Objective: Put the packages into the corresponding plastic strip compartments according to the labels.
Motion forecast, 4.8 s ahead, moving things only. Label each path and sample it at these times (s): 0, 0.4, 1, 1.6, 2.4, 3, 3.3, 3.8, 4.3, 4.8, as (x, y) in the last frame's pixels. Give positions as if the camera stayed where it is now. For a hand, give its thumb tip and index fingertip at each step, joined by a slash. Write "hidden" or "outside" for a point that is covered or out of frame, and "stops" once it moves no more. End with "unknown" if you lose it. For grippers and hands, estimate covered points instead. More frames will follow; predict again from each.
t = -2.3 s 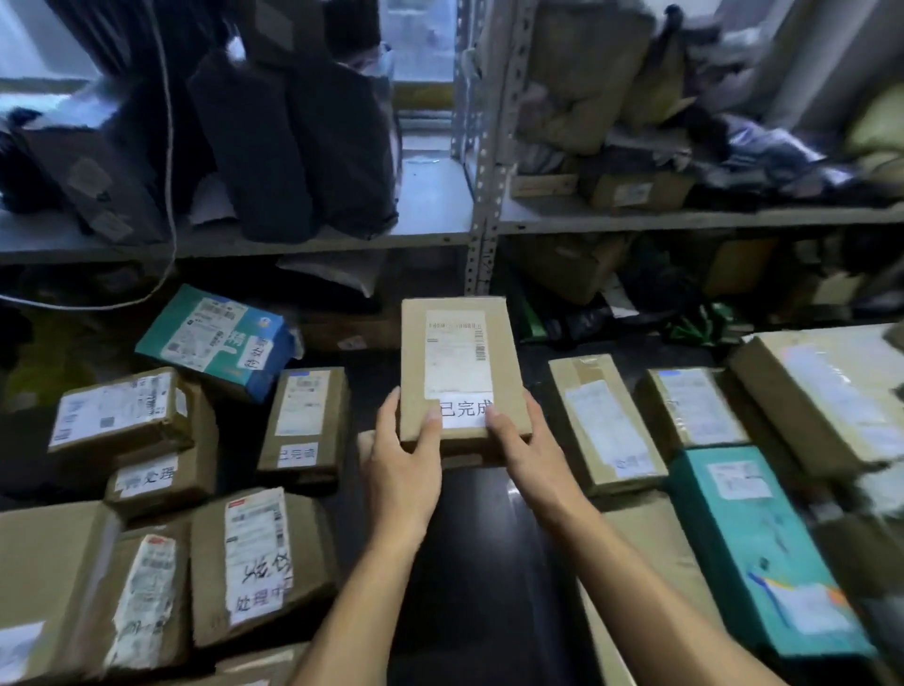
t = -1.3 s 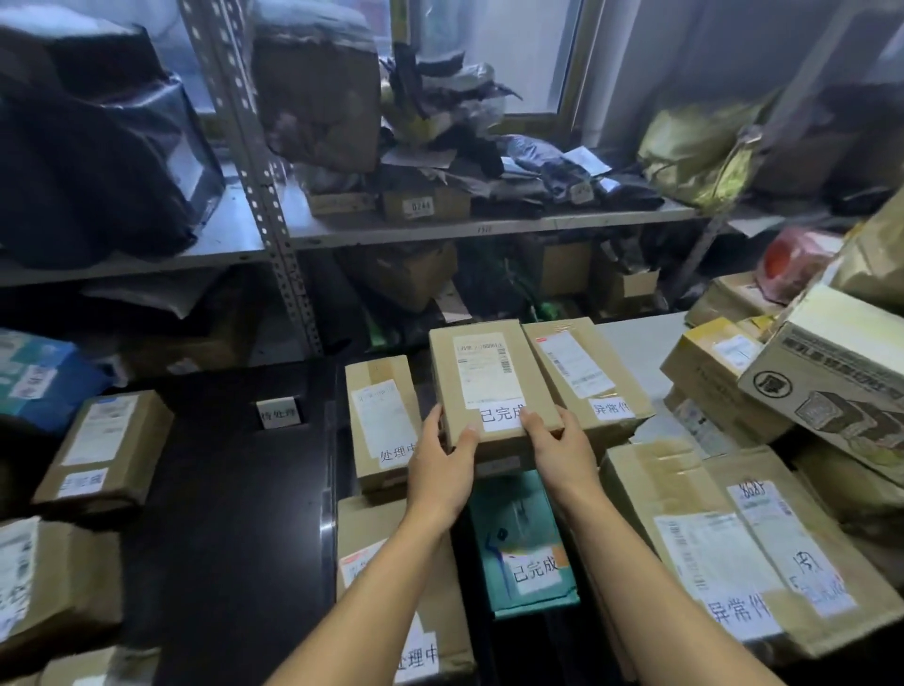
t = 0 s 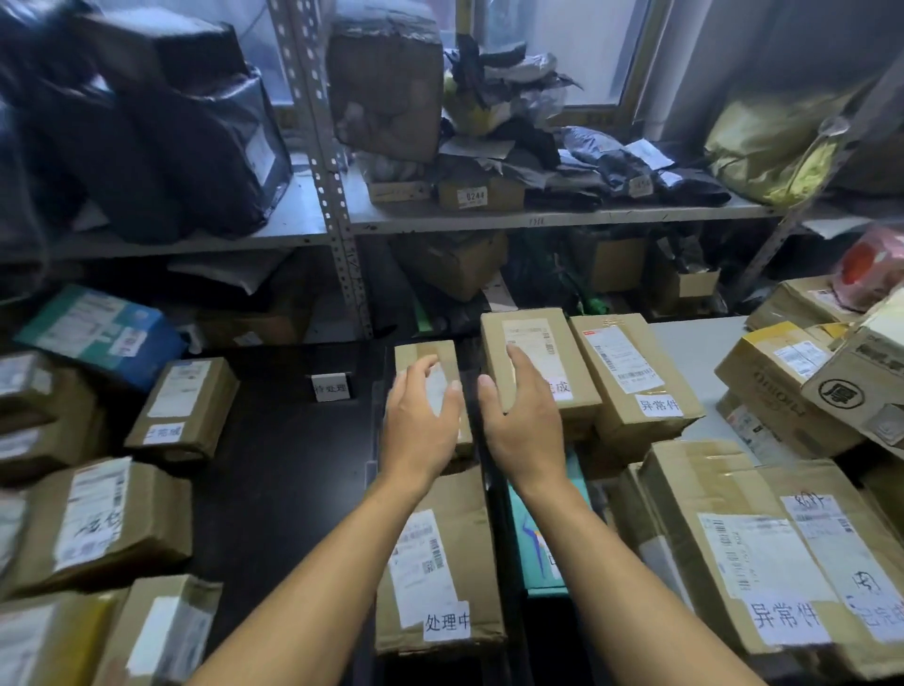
small box with large white label 已完成: hidden outside outside outside (320, 419) (544, 454) (564, 483) (558, 478) (548, 477) (548, 477)
left hand: (451, 382)/(436, 354) (160, 442)/(142, 419) outside outside (284, 423)/(270, 384) (521, 454)/(501, 411) (541, 486)/(514, 454) (538, 482)/(525, 450) (512, 444)/(488, 420) (315, 366)/(310, 345)
right hand: (485, 376)/(507, 343) (211, 424)/(236, 377) outside outside (343, 434)/(352, 415) (580, 474)/(589, 456) (598, 496)/(604, 483) (584, 493)/(589, 479) (552, 456)/(567, 419) (348, 371)/(371, 331)

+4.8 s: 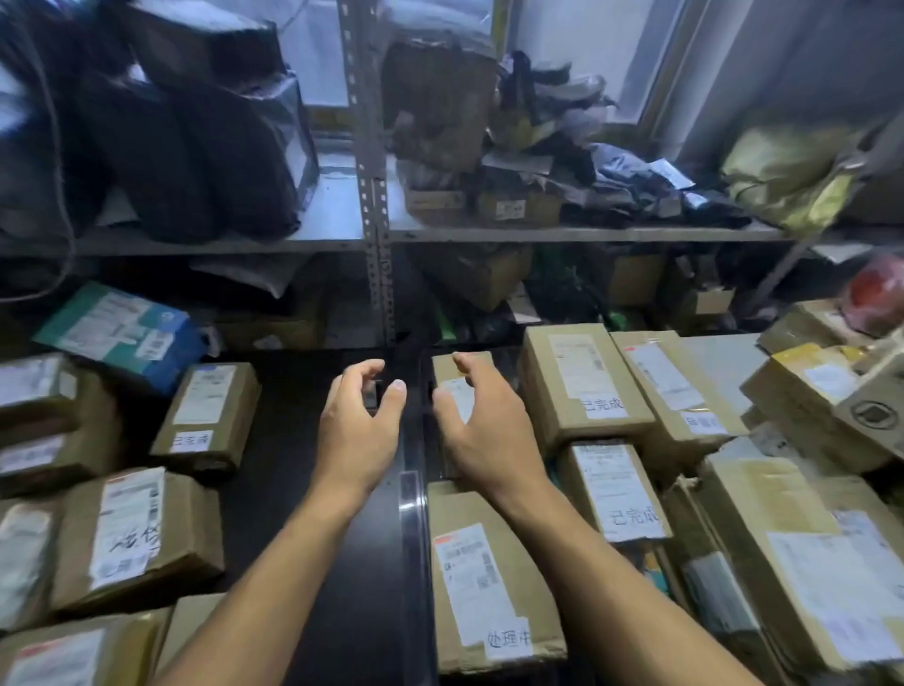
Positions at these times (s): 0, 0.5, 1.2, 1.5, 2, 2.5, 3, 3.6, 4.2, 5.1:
taped cardboard box with torn label 处理中: outside outside outside outside outside (170, 495) (445, 508) (486, 540) (484, 537) (495, 577)
left hand: (395, 380)/(386, 359) (39, 430)/(28, 412) outside outside outside (110, 473)/(84, 427) (413, 507)/(398, 467) (467, 559)/(459, 519) (453, 532)/(440, 507) outside
right hand: (437, 387)/(452, 347) (110, 427)/(136, 385) outside outside outside (202, 521)/(182, 493) (482, 541)/(466, 523) (526, 576)/(524, 556) (507, 550)/(512, 519) outside

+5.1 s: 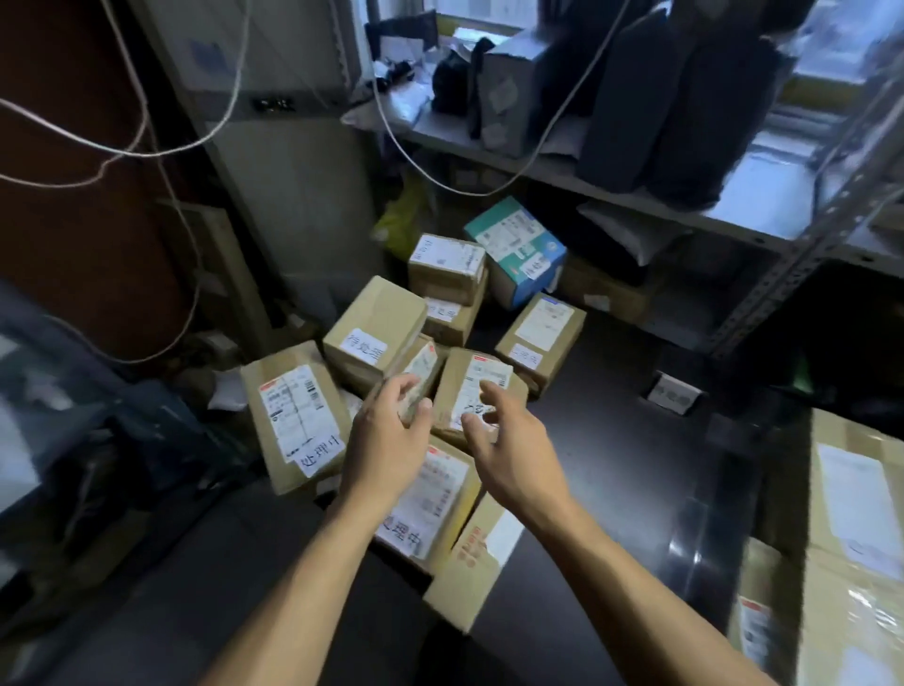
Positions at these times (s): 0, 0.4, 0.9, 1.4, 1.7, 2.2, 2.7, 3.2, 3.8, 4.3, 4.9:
cardboard box with barcode label 处理中: (297, 416) (292, 414) (291, 418) (272, 413) (454, 432) outside outside outside (879, 480) (903, 480) (888, 473)
left hand: (425, 398)/(422, 375) (266, 415)/(224, 407) (282, 442)/(245, 426) (262, 442)/(220, 410) (438, 468)/(402, 410) outside/(898, 545) outside/(877, 539) outside (877, 504)/(861, 449) (879, 493)/(843, 440) (757, 480)/(767, 443)
right hand: (466, 409)/(481, 375) (343, 414)/(358, 391) (325, 439)/(327, 435) (311, 439)/(321, 405) (486, 488)/(500, 425) outside outside outside outside outside (821, 533)/(853, 492)

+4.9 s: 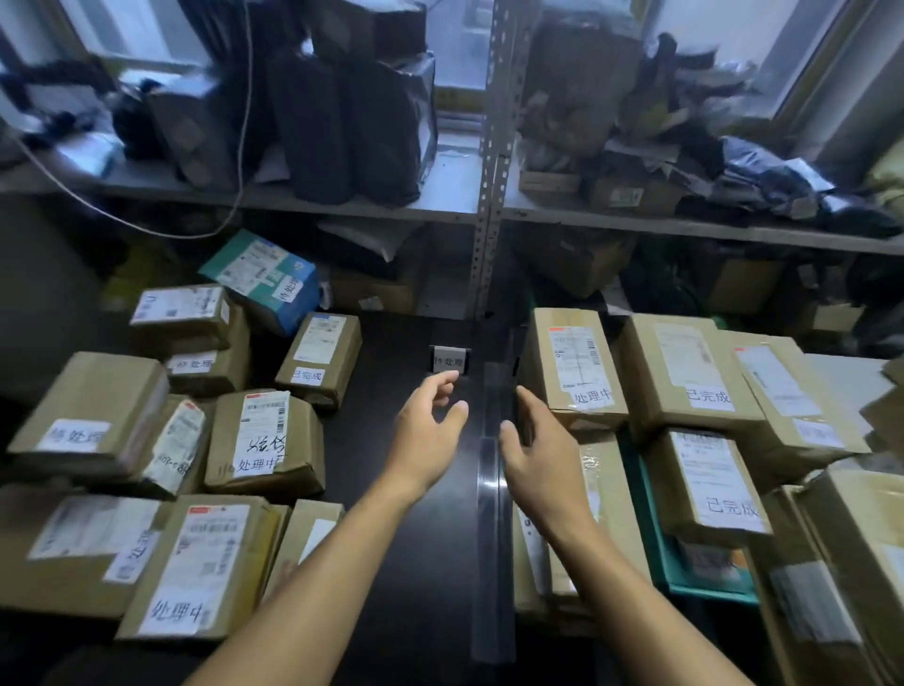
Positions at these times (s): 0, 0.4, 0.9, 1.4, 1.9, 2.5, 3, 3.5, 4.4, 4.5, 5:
cardboard box with handwriting labeled 处理中: (266, 440) (266, 440) (266, 440) (263, 437) (296, 409) (434, 414) (586, 434) (618, 469) (599, 470) (601, 471) (606, 475)
left hand: (460, 403)/(460, 372) (355, 429)/(346, 397) (228, 415)/(224, 393) (225, 431)/(224, 425) (252, 405)/(249, 386) (389, 418)/(378, 380) (531, 434)/(529, 391) (581, 475)/(586, 434) (576, 465)/(531, 416) (566, 461)/(526, 412) (303, 502)/(293, 475)
right hand: (503, 422)/(518, 383) (415, 428)/(424, 387) (328, 428)/(339, 401) (285, 443)/(302, 431) (320, 417)/(332, 405) (471, 438)/(477, 408) (695, 473)/(667, 434) (713, 506)/(675, 477) (669, 493)/(698, 452) (663, 490)/(693, 443) (371, 502)/(384, 448)

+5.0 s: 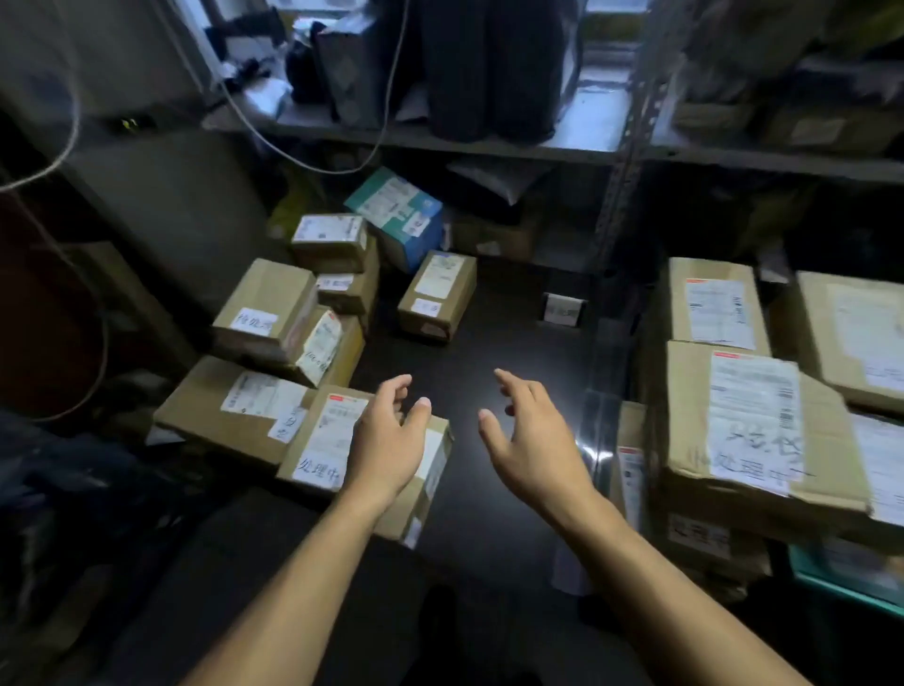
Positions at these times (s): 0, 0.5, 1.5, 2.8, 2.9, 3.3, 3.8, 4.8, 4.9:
narrow cardboard box with red print labeled 已完成: (421, 478) (413, 450) (496, 340) (866, 311) (865, 311) (868, 312) (895, 317) stops
left hand: (420, 399)/(413, 376) (411, 483)/(406, 454) (464, 342)/(456, 315) (898, 292)/(875, 267) (897, 289)/(875, 264) outside/(857, 259) (657, 246)/(658, 226) (224, 309)/(214, 297) (230, 310)/(229, 302)
right hand: (481, 407)/(496, 364) (425, 472)/(430, 446) (520, 364)/(528, 324) outside outside outside (683, 245)/(692, 212) (277, 333)/(297, 321) (269, 330)/(268, 318)

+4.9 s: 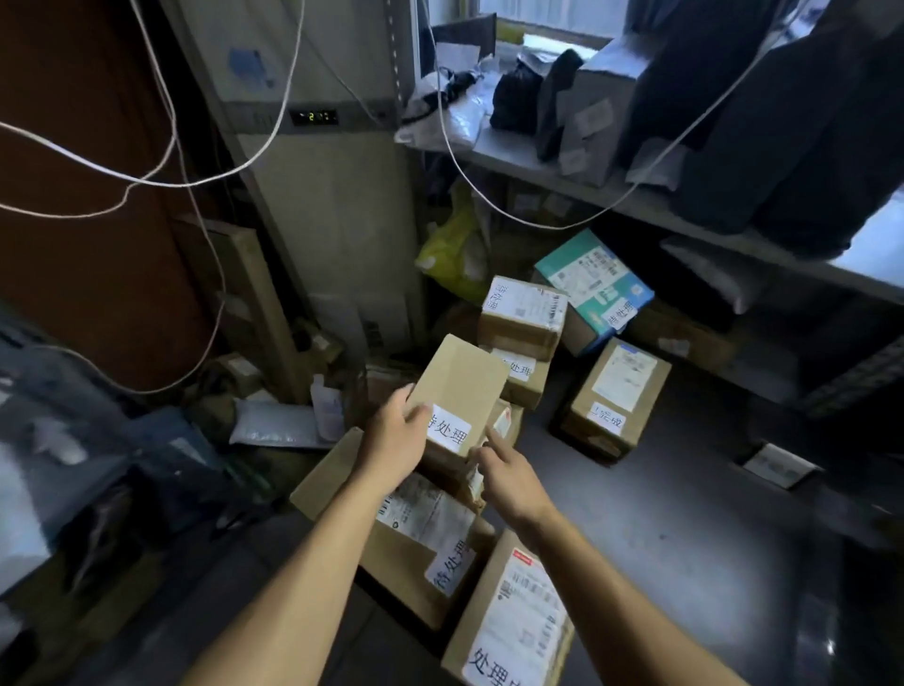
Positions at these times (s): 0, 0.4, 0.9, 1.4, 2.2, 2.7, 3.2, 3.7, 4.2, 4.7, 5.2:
plain cardboard box labeled 待处理: (456, 397) (501, 395) (735, 495) outside outside (782, 547) (775, 541) (816, 549) (822, 558) stops
left hand: (425, 403)/(416, 382) (468, 398)/(464, 377) (713, 512)/(699, 474) outside outside (755, 556)/(760, 534) (744, 552)/(742, 524) (822, 515)/(833, 494) outside outside (665, 395)/(671, 378)
right hand: (474, 450)/(464, 421) (510, 450)/(515, 410) (799, 588)/(802, 535) outside outside (833, 604)/(814, 573) (819, 588)/(800, 569) (880, 549)/(893, 530) outside outside (760, 423)/(763, 399)

